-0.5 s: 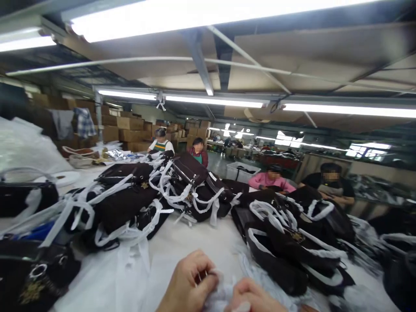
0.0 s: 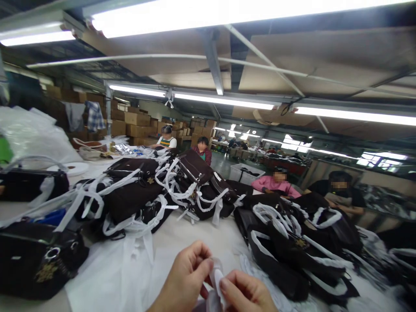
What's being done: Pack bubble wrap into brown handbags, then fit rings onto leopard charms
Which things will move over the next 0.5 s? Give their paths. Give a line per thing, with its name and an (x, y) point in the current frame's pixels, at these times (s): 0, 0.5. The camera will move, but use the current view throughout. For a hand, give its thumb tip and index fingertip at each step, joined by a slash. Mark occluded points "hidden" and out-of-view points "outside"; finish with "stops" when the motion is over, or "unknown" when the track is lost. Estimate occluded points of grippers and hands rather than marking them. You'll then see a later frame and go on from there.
brown handbag with white-wrapped handle: (213, 295) (220, 287)
left hand: (220, 260)/(211, 267) (215, 274)/(218, 288)

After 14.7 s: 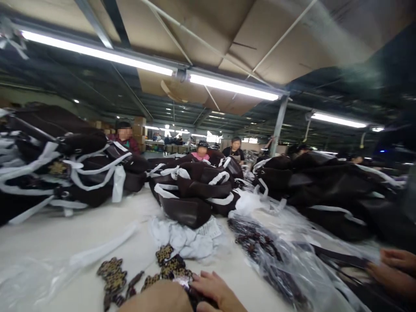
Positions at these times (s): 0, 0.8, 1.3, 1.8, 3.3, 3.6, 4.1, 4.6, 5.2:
pile of leopard flower charms: (166, 282) (192, 293) (197, 297) (203, 301) outside stops
bunch of dark braided charm cords: hidden hidden hidden hidden hidden (183, 294) (190, 298) (161, 279) outside
dark braided charm cord: hidden hidden hidden hidden (245, 290) (245, 294) (258, 300) hidden hidden
left hand: (206, 298)/(196, 295) (202, 268)/(207, 269) unknown
right hand: (198, 309)/(189, 285) outside/(193, 295) unknown

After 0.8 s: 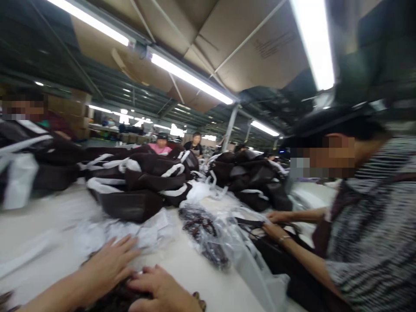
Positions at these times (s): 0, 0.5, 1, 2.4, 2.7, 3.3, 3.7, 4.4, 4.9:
pile of leopard flower charms: (120, 295) (124, 297) (129, 299) outside stops
bunch of dark braided charm cords: hidden hidden hidden hidden (101, 302) (110, 303) (46, 301) hidden hidden
dark braided charm cord: hidden hidden hidden (174, 272) (174, 274) (183, 276) hidden hidden hidden

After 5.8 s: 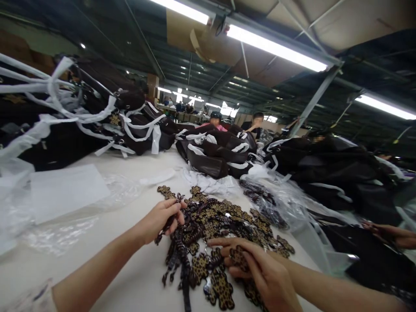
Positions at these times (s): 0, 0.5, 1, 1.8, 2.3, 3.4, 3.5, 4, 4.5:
bunch of dark braided charm cords: (170, 221) (169, 235) (172, 243) (190, 263) (188, 258) (187, 270) (187, 270) (187, 262) (188, 262)
silver metal ring: hidden hidden hidden (217, 231) (209, 239) (209, 264) (209, 265) (209, 250) (211, 248)
left hand: (184, 205)/(185, 208) (185, 212)/(184, 218) (189, 220)/(189, 224) (212, 245)/(205, 249) (212, 240)/(202, 242) (215, 252)/(203, 261) (215, 252)/(203, 262) (211, 245)/(203, 248) (211, 245)/(204, 248)
right hand: (247, 255)/(238, 247) (221, 244)/(211, 244) (213, 258)/(211, 252) (220, 231)/(216, 223) (210, 245)/(213, 237) (204, 273)/(204, 264) (204, 272)/(204, 266) (211, 257)/(212, 249) (210, 257)/(214, 244)

